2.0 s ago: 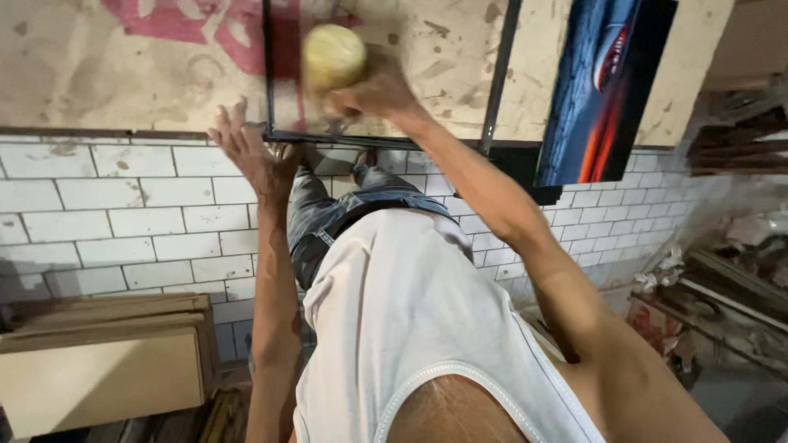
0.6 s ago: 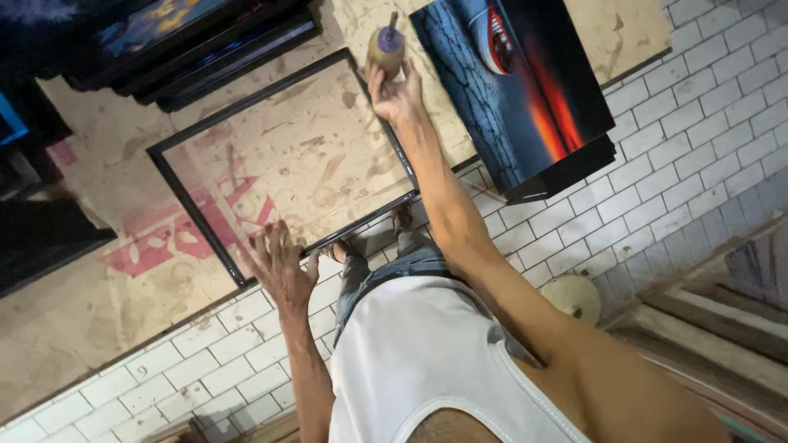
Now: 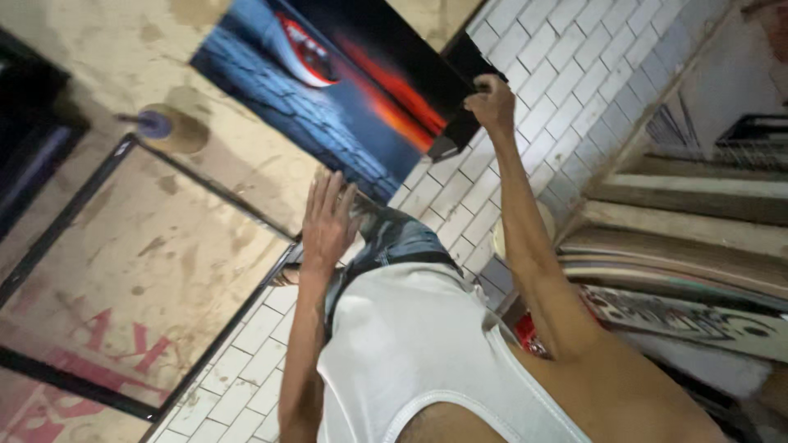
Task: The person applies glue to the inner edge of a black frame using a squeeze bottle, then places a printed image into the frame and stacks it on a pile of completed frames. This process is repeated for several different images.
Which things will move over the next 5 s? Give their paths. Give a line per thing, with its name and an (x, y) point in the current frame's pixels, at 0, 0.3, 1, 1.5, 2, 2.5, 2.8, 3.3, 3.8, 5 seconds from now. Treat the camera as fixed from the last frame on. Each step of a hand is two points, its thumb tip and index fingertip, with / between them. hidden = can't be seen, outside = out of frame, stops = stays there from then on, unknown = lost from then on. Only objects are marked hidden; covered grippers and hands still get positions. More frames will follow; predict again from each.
black picture frame: (123, 281) (123, 281) (123, 281) (123, 281) (123, 281) (123, 281) (123, 281) (123, 281) (123, 281) (131, 259)
red boat print: (335, 80) (322, 83) (335, 65) (335, 66) (336, 60) (345, 42) (412, 12) (167, 305) (138, 280) (130, 260)
left hand: (359, 215)/(350, 187) (368, 211)/(363, 169) (376, 202)/(372, 151) (376, 203)/(373, 153) (372, 199)/(372, 153) (379, 183)/(371, 139) (245, 200)/(153, 168) (105, 404)/(90, 388) (107, 354)/(72, 347) (184, 350)/(141, 364)
right hand: (462, 89)/(470, 71) (456, 88)/(457, 85) (467, 71)/(468, 75) (470, 76)/(470, 77) (475, 63)/(481, 73) (464, 68)/(453, 59) (551, 67)/(524, 23) (269, 168)/(277, 160) (238, 198)/(223, 148) (305, 209)/(296, 183)

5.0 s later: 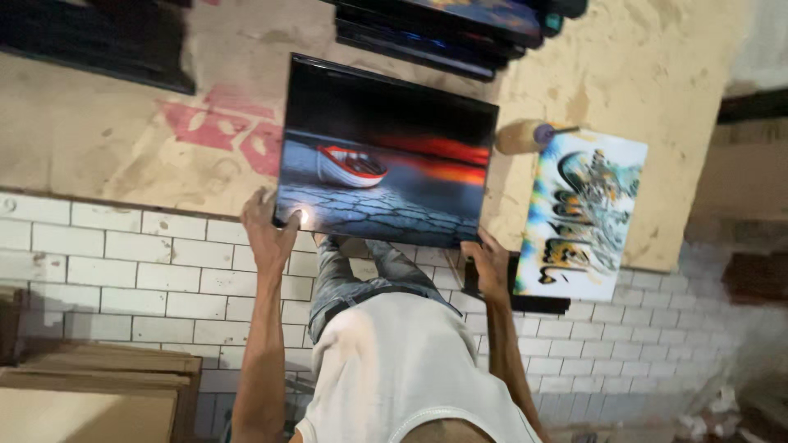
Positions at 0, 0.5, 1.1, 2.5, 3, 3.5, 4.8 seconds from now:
glue squeeze bottle: (523, 137) (523, 137) (523, 137) (523, 137) (523, 137) (523, 137) (673, 219)
black picture frame: (387, 153) (386, 150) (386, 160) outside outside outside outside
red boat print: (387, 153) (384, 150) (387, 161) outside outside outside outside
left hand: (297, 216)/(275, 191) (292, 213)/(279, 184) (304, 151)/(281, 142) (451, 46)/(438, 54) (462, 1)/(454, 5) (339, 13)/(321, 2) (352, 259)/(366, 242)
right hand: (465, 246)/(471, 227) (484, 238)/(489, 221) (459, 201)/(464, 199) unknown

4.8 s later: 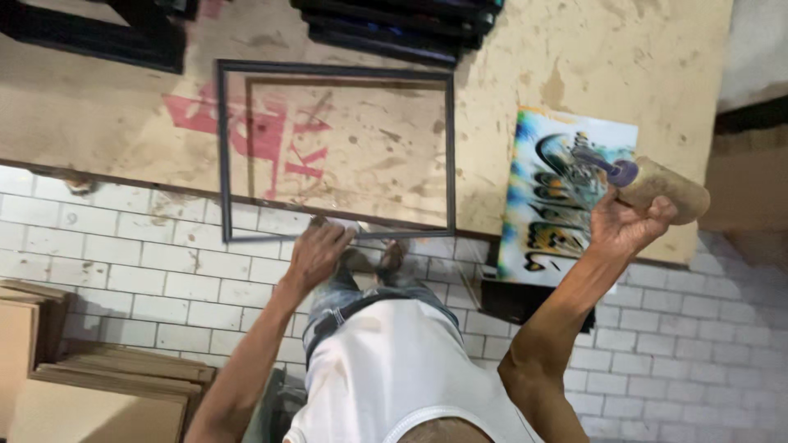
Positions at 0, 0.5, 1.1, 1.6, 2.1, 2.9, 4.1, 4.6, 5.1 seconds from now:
glue squeeze bottle: (659, 191) (600, 182) (298, 163) (294, 178) (284, 141) (310, 82) (420, 236) (394, 191) (273, 169)
black picture frame: (336, 153) (360, 138) (353, 153) (349, 153) (350, 151) (351, 143) (362, 154) stops
left hand: (337, 248)/(350, 231) (320, 211)/(306, 200) (300, 206)/(263, 188) (303, 208)/(270, 188) (305, 213)/(279, 195) (304, 212)/(278, 200) (298, 220)/(290, 213) (282, 214)/(293, 207) (243, 217)/(293, 203)
right hand: (657, 200)/(653, 173) (594, 198)/(619, 177) (331, 167)/(333, 163) (320, 185)/(322, 176) (306, 152)/(313, 129) (314, 92)/(334, 54) (424, 248)/(424, 217) (396, 214)/(400, 181) (273, 197)/(275, 170)

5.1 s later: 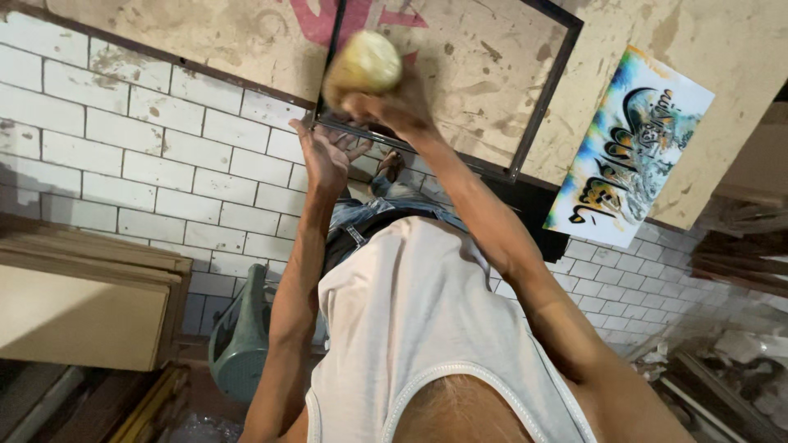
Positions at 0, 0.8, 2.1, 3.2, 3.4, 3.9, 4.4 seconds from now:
glue squeeze bottle: (362, 69) (588, 123) (608, 40) stops
black picture frame: (446, 64) (430, 60) (414, 49) stops
white calligraphy print: (629, 148) (629, 148) (609, 160) (598, 155) (601, 157) (616, 163) (596, 156)
left hand: (284, 116)/(332, 102) (323, 130)/(315, 113) (510, 211)/(534, 203) (503, 214)/(530, 203) (505, 213)/(532, 204) (535, 212)/(561, 194) (527, 123)/(536, 79)
right hand: (348, 104)/(349, 66) (572, 124)/(570, 120) (616, 248)/(627, 246) (624, 250)/(617, 251) (629, 254)/(622, 253) (603, 231)/(610, 222) (633, 229)/(653, 214)

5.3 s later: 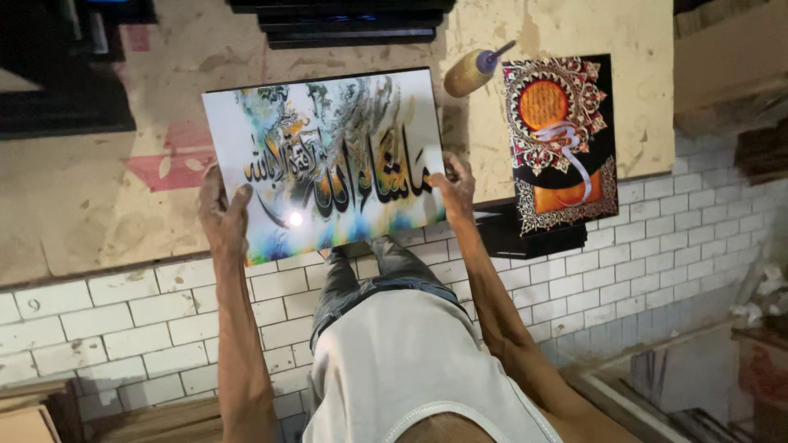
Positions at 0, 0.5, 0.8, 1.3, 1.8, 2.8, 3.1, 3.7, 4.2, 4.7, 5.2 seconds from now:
glue squeeze bottle: (469, 73) (469, 73) (469, 73) (469, 73) (469, 73) (469, 73) (469, 73) (469, 73) (459, 61) (533, 72) (595, 107)
black picture frame: (326, 160) (335, 158) (338, 158) (342, 150) (335, 162) outside outside outside stops
white calligraphy print: (329, 165) (336, 156) (337, 156) (336, 151) (329, 163) outside outside outside stops
black picture frame: hidden hidden hidden hidden hidden hidden hidden outside outside (254, 180) (313, 142)
left hand: (248, 190)/(225, 160) (259, 180)/(234, 155) (258, 217)/(229, 206) (269, 243)/(251, 221) (252, 263)/(227, 231) outside outside outside (57, 89)/outside (315, 270)/(325, 243) (354, 222)/(360, 206)
right hand: (429, 173)/(438, 153) (428, 176)/(442, 151) (448, 204)/(457, 184) (454, 211)/(454, 197) (471, 218)/(474, 194) outside outside (492, 115)/(456, 119) (488, 44)/(437, 41) (532, 70)/(517, 58) (582, 111)/(580, 91)

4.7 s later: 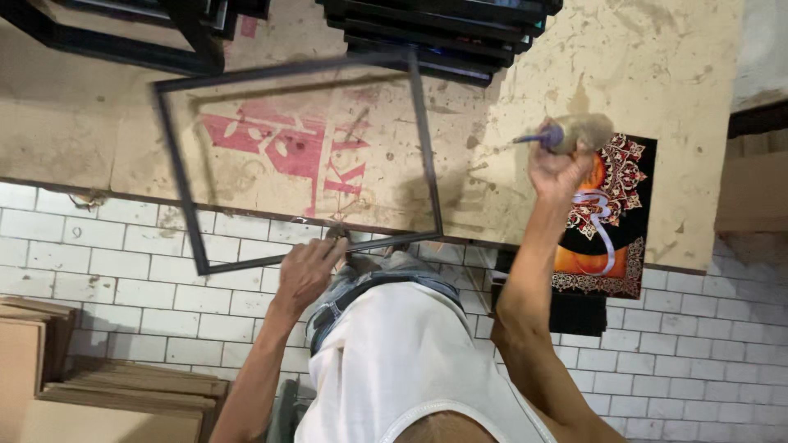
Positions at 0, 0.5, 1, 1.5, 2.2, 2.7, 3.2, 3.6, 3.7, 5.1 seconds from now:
glue squeeze bottle: (576, 133) (624, 172) (355, 161) (270, 189) (256, 181) (244, 86) (268, 98) (472, 116) (493, 120) (442, 203)
black picture frame: (302, 162) (362, 148) (341, 162) (320, 171) (315, 171) (324, 163) (336, 161) (363, 161) (365, 161) (369, 170)
left hand: (328, 262)/(344, 239) (377, 232)/(386, 218) (297, 214)/(256, 211) (300, 221)/(265, 205) (299, 223)/(264, 206) (303, 224)/(270, 207) (307, 228)/(275, 214) (299, 233)/(275, 223) (299, 229)/(284, 218) (304, 230)/(292, 220)
right hand: (577, 135)/(566, 124) (616, 179)/(618, 161) (389, 170)/(392, 166) (310, 188)/(310, 178) (300, 184)/(299, 170) (286, 89)/(294, 63) (298, 99)/(310, 64) (462, 124)/(485, 101) (476, 127)/(504, 99) (442, 219)/(449, 181)

